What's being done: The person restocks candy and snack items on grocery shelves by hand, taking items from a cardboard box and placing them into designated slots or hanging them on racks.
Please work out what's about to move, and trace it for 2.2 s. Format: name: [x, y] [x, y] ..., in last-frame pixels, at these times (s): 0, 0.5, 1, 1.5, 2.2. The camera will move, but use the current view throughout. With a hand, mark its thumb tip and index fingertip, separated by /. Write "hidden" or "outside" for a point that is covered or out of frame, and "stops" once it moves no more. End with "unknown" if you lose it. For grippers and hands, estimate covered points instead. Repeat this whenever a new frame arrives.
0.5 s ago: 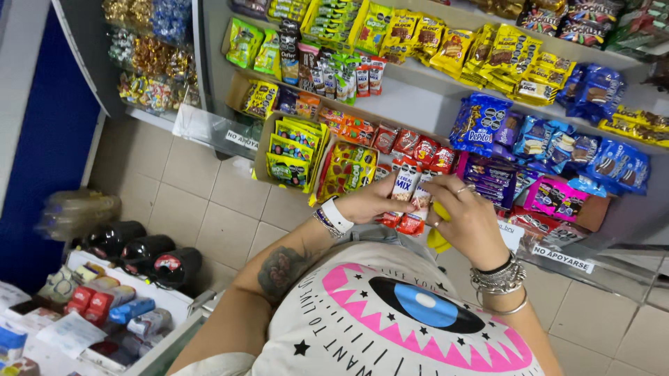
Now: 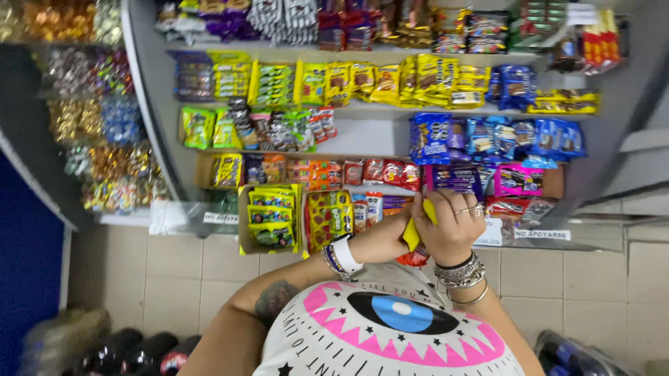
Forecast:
bunch of red and white Cereal Mix bars: [416, 247] [479, 258] [525, 275] [533, 270] [546, 310]
yellow cloth: [418, 225] [557, 273] [550, 335] [548, 328] [556, 350]
left hand: [417, 245]/[427, 220] [486, 274]/[492, 230] [527, 295]/[528, 253] [531, 252]/[531, 245] [553, 305]/[565, 302]
right hand: [426, 189]/[430, 194] [584, 243]/[596, 246] [561, 285]/[570, 269] [544, 276]/[539, 268] [543, 318]/[552, 285]

